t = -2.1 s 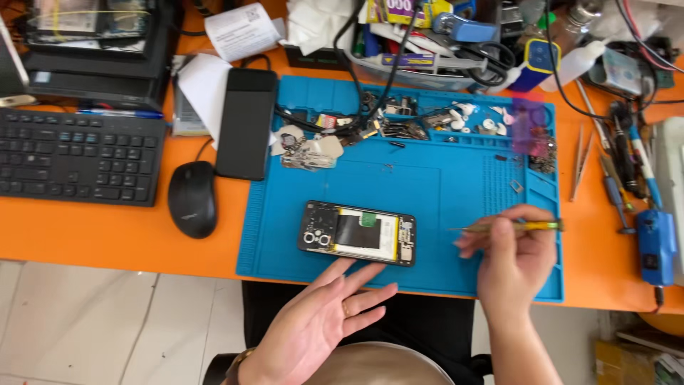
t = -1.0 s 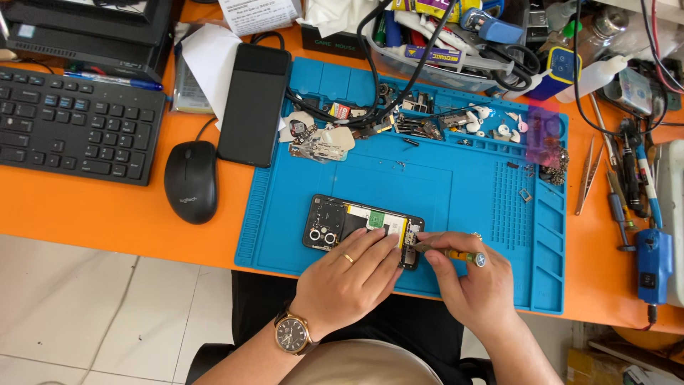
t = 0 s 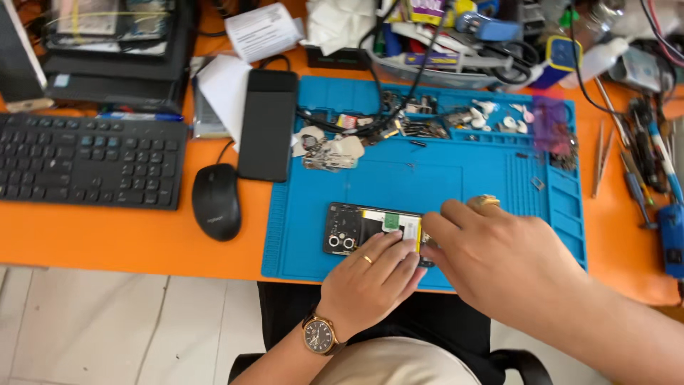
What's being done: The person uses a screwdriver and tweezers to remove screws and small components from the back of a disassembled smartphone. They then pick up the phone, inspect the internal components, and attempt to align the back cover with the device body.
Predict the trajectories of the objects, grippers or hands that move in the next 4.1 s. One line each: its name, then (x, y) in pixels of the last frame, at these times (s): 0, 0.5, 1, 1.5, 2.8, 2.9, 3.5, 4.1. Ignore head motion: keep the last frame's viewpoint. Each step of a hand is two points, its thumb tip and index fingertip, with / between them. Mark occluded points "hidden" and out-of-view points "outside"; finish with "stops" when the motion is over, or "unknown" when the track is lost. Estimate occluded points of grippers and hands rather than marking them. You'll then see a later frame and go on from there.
small yellow-handled screwdriver: (432, 245) (428, 243) (437, 245) (518, 222) (486, 225) (496, 213) (476, 211) (440, 209)
left hand: (425, 274)/(417, 257) (415, 261)/(412, 247) (417, 255)/(412, 241) (396, 189)/(384, 193) (411, 181)/(410, 183) (421, 190)/(419, 190) (405, 205)/(403, 201) (424, 221)/(417, 221)
right hand: (428, 256)/(449, 247) (448, 262)/(438, 246) (466, 265)/(442, 264) (505, 229)/(506, 223) (462, 217)/(471, 195) (472, 213)/(482, 182) (450, 229)/(429, 218) (455, 217)/(455, 222)

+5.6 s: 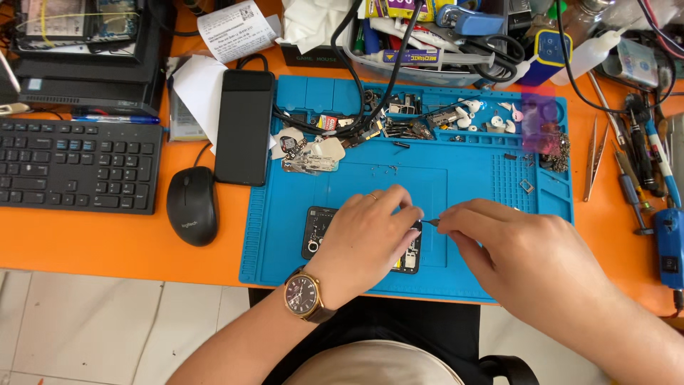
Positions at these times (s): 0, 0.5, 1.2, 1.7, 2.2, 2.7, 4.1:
small yellow-handled screwdriver: (438, 224) (462, 248) (466, 239) (469, 235) (444, 250) (439, 258) (424, 256)
left hand: (416, 238)/(415, 223) (371, 190)/(383, 188) (397, 268)/(407, 247) (409, 281)/(410, 256) (415, 253)/(408, 245) (429, 245)/(418, 243) (410, 262)/(403, 255)
right hand: (458, 240)/(443, 232) (456, 255)/(451, 249) (434, 244)/(472, 263) (471, 250)/(449, 225) (444, 263)/(442, 256) (444, 267)/(446, 265) (445, 275)/(437, 270)

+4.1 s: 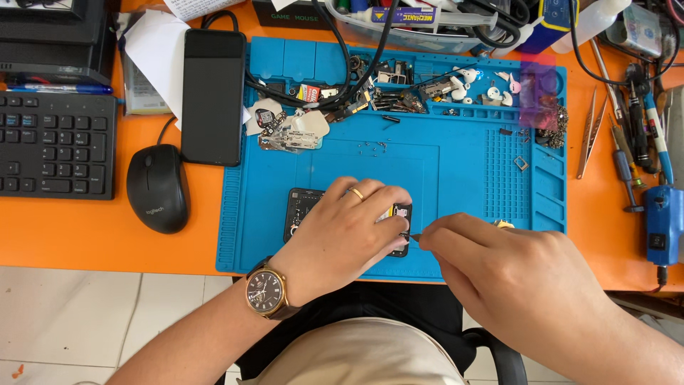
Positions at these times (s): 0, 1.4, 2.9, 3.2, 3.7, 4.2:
small yellow-handled screwdriver: (418, 237) (415, 255) hidden (407, 257) (520, 241) (519, 217)
left hand: (402, 242)/(395, 235) (390, 259)/(395, 247) (367, 243)/(381, 228) (393, 262)/(392, 260) (396, 250)/(398, 250) (386, 263)/(405, 244)
right hand: (440, 258)/(431, 252) (434, 279)/(435, 277) (433, 279)/(412, 267) (445, 280)/(417, 277) (512, 249)/(511, 243) (554, 200)/(558, 198)

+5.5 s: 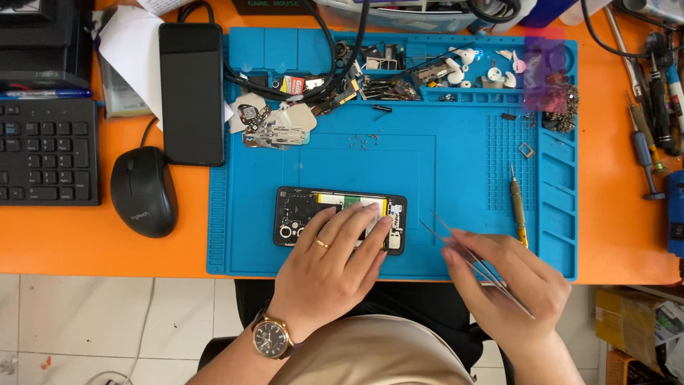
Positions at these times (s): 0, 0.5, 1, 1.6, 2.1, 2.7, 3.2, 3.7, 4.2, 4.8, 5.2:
silver metal tweezers: (478, 267) (448, 284) (449, 278) (444, 281) (437, 280) (450, 240) (449, 225) (459, 225) (453, 217) (455, 218) (453, 230)
left hand: (385, 251)/(390, 223) (387, 255)/(386, 220) (387, 254)/(387, 220) (387, 252)/(387, 220) (388, 252)/(387, 220) (387, 252)/(386, 227) (387, 257)/(386, 233) (386, 256)/(385, 231) (386, 254)/(386, 230) (386, 255)/(386, 231) (387, 254)/(385, 257)
right hand: (447, 254)/(457, 245) (421, 273)/(424, 264) (422, 263)/(424, 260) (422, 267)/(421, 264) (416, 271)/(419, 263) (430, 249)/(434, 246) (429, 249)/(434, 239) (446, 240)/(445, 242) (440, 235)/(437, 238) (442, 247)/(436, 249) (434, 265)/(426, 264)

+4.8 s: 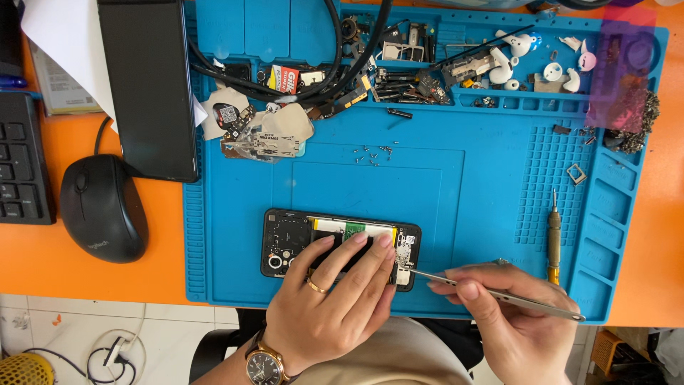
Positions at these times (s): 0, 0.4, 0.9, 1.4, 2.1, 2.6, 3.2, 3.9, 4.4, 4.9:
small yellow-handled screwdriver: (554, 242) (554, 242) (554, 242) (553, 233) (445, 278) (441, 287) (436, 296) (452, 342) (472, 373) hidden
silver metal tweezers: (495, 293) (493, 323) (630, 277) (620, 280) stops
left hand: (396, 291)/(397, 260) (397, 295)/(394, 295) (397, 369)/(419, 374) (370, 289)/(375, 268) (365, 280)/(365, 273) (367, 280)/(372, 247) (404, 334)/(397, 334) outside/(407, 371) (367, 333)/(362, 318) (374, 182)/(356, 179)
right hand: (463, 283)/(454, 280) (454, 314)/(442, 305) (646, 268)/(613, 237) (558, 255)/(575, 264) (459, 280)/(467, 277) (473, 290)/(451, 295) (462, 313)/(458, 304) (469, 355)/(470, 336) (480, 383)/(461, 352) (448, 273)/(436, 268)

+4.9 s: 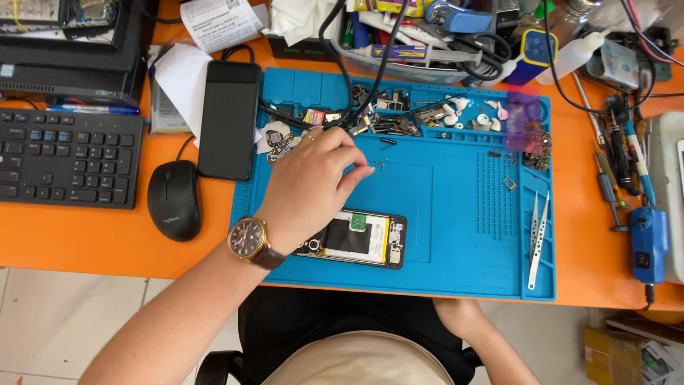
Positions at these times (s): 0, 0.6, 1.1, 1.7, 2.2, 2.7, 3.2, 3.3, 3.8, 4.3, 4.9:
small yellow-handled screwdriver: hidden hidden hidden hidden hidden (385, 337) (437, 242) (429, 242) (419, 239) stops
left hand: (371, 173)/(359, 175) (353, 166)/(351, 173) (311, 322)/(319, 316) (360, 298)/(357, 293) (358, 311)/(362, 301) (351, 298)/(352, 295) (364, 307)/(360, 304) (362, 303)/(352, 306) (357, 303)/(348, 309) (357, 301)/(349, 304) (383, 349)/(392, 333)
right hand: (432, 288)/(422, 285) (411, 284)/(402, 275) (410, 300)/(406, 283) (373, 298)/(373, 303) (371, 311)/(366, 301) (387, 341)/(380, 355) (451, 248)/(447, 247) (439, 248)/(439, 245) (423, 243)/(448, 252) (423, 259)/(411, 234) (441, 262)/(432, 250)

